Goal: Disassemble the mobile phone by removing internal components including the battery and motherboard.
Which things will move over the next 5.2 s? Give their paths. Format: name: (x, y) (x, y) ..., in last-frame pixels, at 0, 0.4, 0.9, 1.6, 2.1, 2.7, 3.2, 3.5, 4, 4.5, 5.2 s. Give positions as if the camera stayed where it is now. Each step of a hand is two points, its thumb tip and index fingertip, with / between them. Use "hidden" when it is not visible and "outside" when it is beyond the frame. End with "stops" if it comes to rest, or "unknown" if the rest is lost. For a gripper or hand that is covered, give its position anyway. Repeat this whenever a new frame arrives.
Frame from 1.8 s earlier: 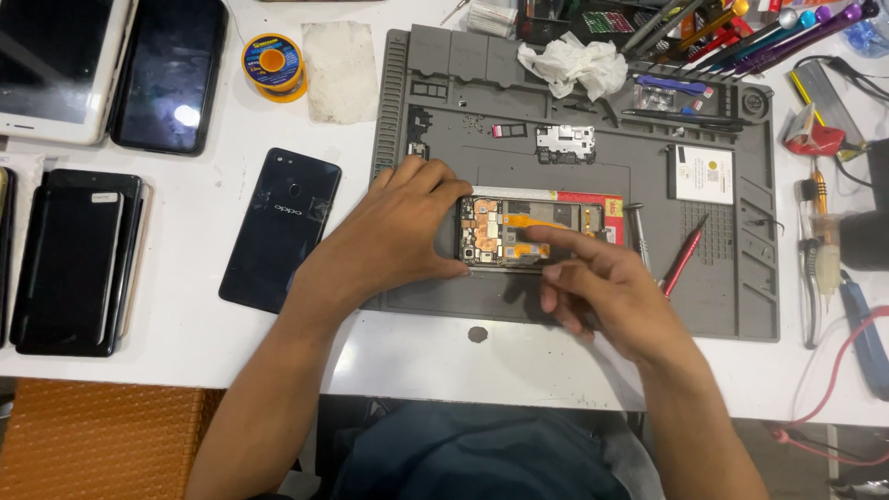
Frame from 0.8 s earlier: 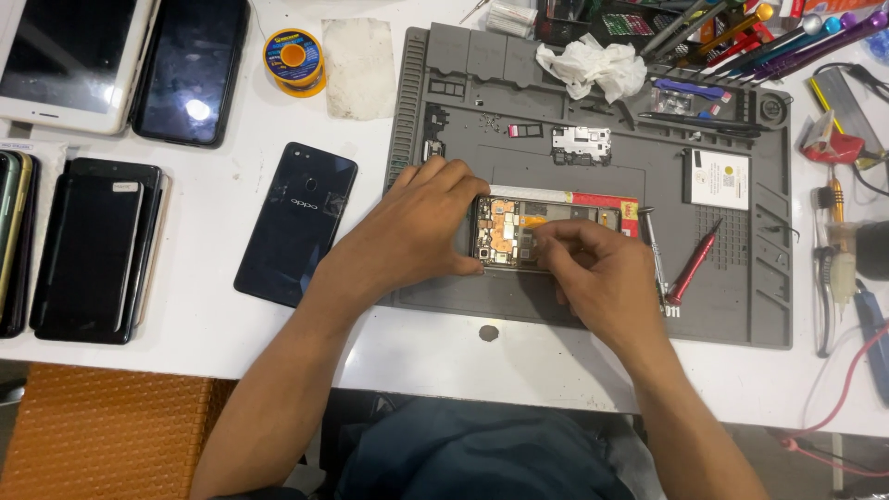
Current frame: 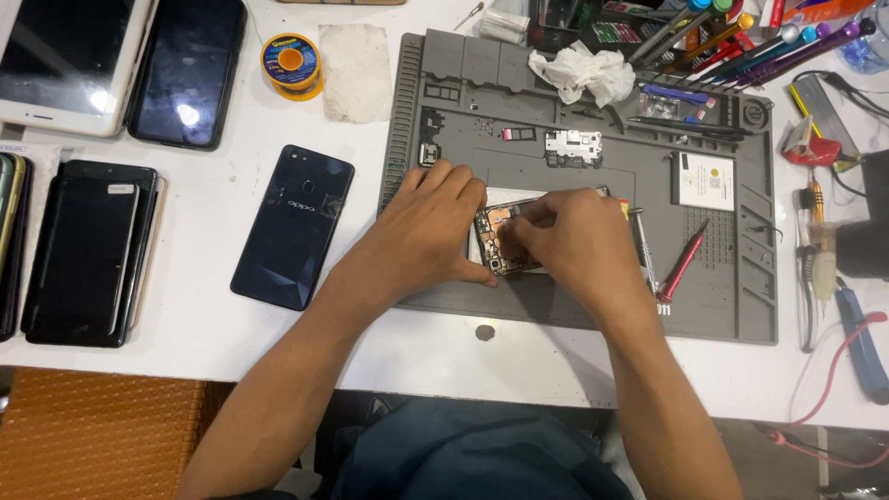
left hand: (493, 289)/(474, 212) (494, 295)/(472, 220) (492, 290)/(472, 218) (499, 296)/(475, 212) (497, 296)/(476, 214) (492, 290)/(476, 215) (493, 286)/(476, 210) (494, 220)/(484, 197) (504, 200)/(479, 209) (503, 207)/(479, 208) (502, 198)/(489, 198)
right hand: (512, 227)/(526, 223) (512, 232)/(526, 230) (528, 237)/(532, 239) (531, 229)/(527, 224) (529, 228)/(526, 219) (519, 239)/(526, 237) (538, 224)/(541, 220) (543, 223)/(549, 221) (533, 223)/(531, 216) stops

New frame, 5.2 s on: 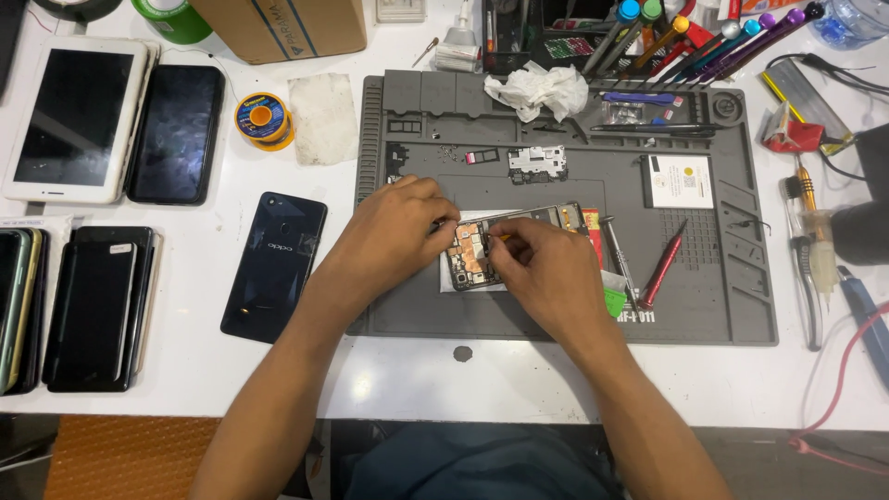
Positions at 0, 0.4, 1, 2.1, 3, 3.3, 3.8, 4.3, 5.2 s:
left hand: (460, 222)/(451, 223) (469, 213)/(454, 209) (478, 304)/(455, 213) (466, 299)/(470, 193) (469, 298)/(470, 198) (468, 299)/(471, 201) (464, 295)/(469, 207) (450, 301)/(454, 219) (453, 304)/(456, 221)
right hand: (491, 239)/(494, 235) (490, 239)/(493, 235) (514, 227)/(494, 224) (501, 223)/(488, 225) (506, 227)/(488, 226) (506, 227)/(489, 227) (510, 223)/(489, 227) (519, 223)/(494, 222) (518, 224)/(498, 223)

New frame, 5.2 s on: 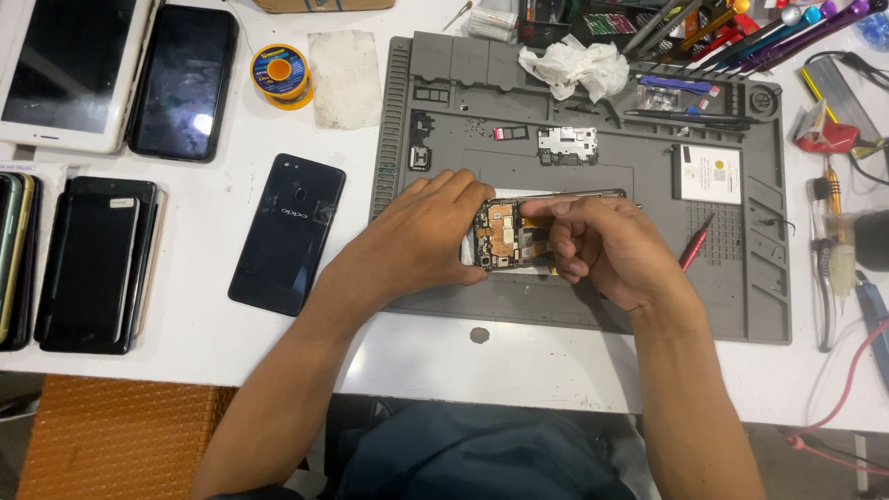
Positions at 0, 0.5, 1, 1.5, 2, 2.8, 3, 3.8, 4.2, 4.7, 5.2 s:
right hand: (555, 205)/(528, 203) (558, 210)/(524, 204) (558, 207)/(526, 205) (568, 228)/(534, 213) (561, 269)/(531, 258) (523, 259)/(527, 262) (523, 260)/(526, 260) (535, 272)/(530, 263) (543, 272)/(529, 258) (554, 277)/(528, 258) (513, 255)/(536, 251)

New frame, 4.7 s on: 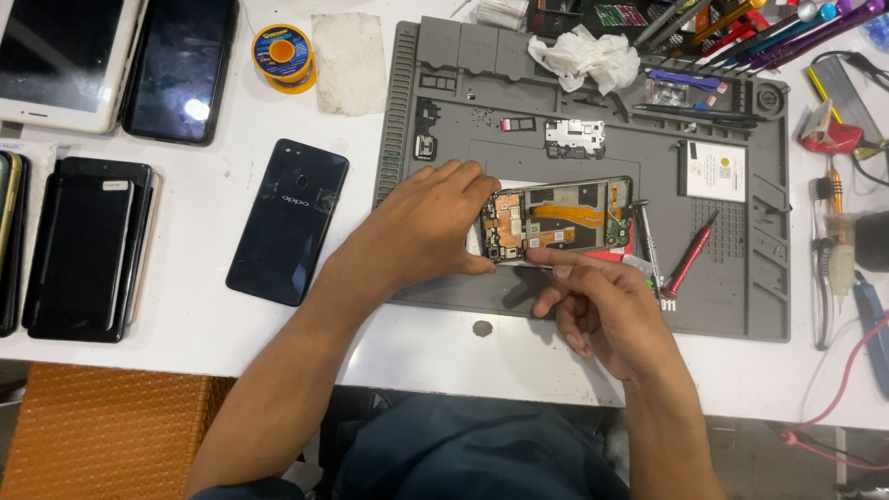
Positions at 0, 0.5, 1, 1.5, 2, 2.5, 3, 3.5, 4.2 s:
copper-shielded motherboard: (507, 224) (508, 224) (508, 224) (507, 223) (507, 223) (501, 223) (496, 218) (511, 214) (562, 165)
square rear camera module: (493, 251) (493, 251) (493, 251) (493, 251) (493, 251) (493, 251) (493, 244) (492, 237) (541, 197)
left hand: (486, 274)/(489, 190) (486, 273)/(491, 188) (486, 275)/(491, 188) (488, 273)/(491, 190) (486, 272)/(493, 191) (488, 269)/(493, 186) (496, 264)/(495, 181) (502, 264)/(512, 165) (465, 224)/(460, 205)
right hand: (561, 270)/(534, 251) (520, 248)/(542, 245) (535, 251)/(535, 239) (516, 241)/(529, 238) (518, 239)/(531, 236) (543, 232)/(526, 231) (530, 232)/(510, 235) (534, 234)/(524, 227) (585, 188)/(571, 187)

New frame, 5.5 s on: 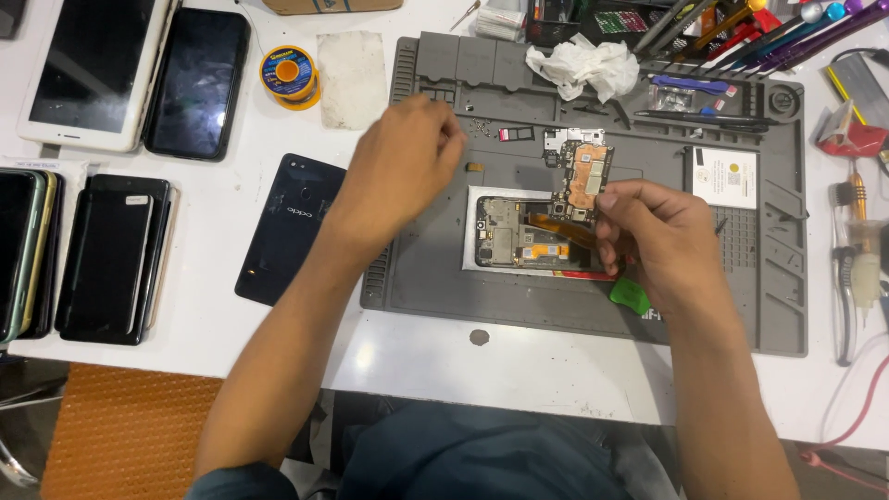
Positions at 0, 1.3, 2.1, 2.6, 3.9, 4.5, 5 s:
copper-shielded motherboard: (585, 178) (599, 164) (580, 172) (603, 184) (582, 180) (597, 175) (590, 175)
square rear camera module: (558, 204) (567, 189) (553, 195) (560, 198) hidden (486, 139) (481, 139)
left hand: (449, 135)/(450, 147) (476, 160)/(481, 149) (554, 209)/(557, 195) (558, 204)/(554, 174) (539, 175)/(542, 179) (483, 150)/(484, 146) (454, 136)/(457, 137)
right hand: (600, 199)/(595, 207) (613, 190)/(599, 187) (577, 212)/(583, 192) (580, 206)/(578, 197) (558, 198)/(553, 194) (578, 195)/(576, 192) (570, 196)/(568, 193)

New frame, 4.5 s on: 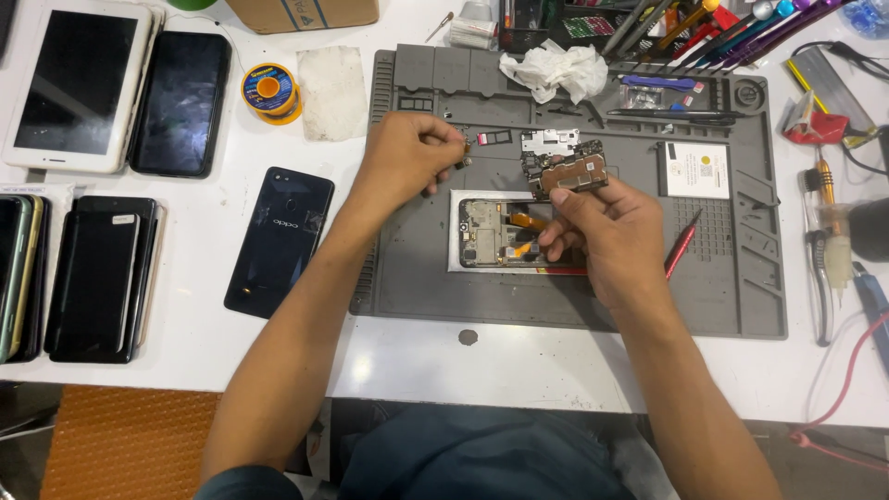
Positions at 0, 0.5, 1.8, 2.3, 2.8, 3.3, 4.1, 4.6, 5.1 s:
copper-shielded motherboard: (569, 172) (562, 173) (567, 177) (582, 174) (583, 171) (582, 171) (562, 186) (550, 200) (422, 243)
left hand: (460, 154)/(461, 150) (432, 142)/(436, 143) (449, 162)/(451, 150) (453, 149)/(453, 149) (447, 126)/(451, 124) (457, 165)/(455, 147) (530, 192)/(526, 157) (531, 236)/(524, 151) (432, 288)/(430, 212)
right hand: (553, 192)/(551, 190) (545, 193)/(543, 191) (552, 202)/(548, 199) (566, 198)/(562, 193) (566, 191)/(562, 186) (567, 192)/(565, 185) (558, 209)/(544, 190) (561, 200)/(553, 172) (562, 198)/(565, 171)

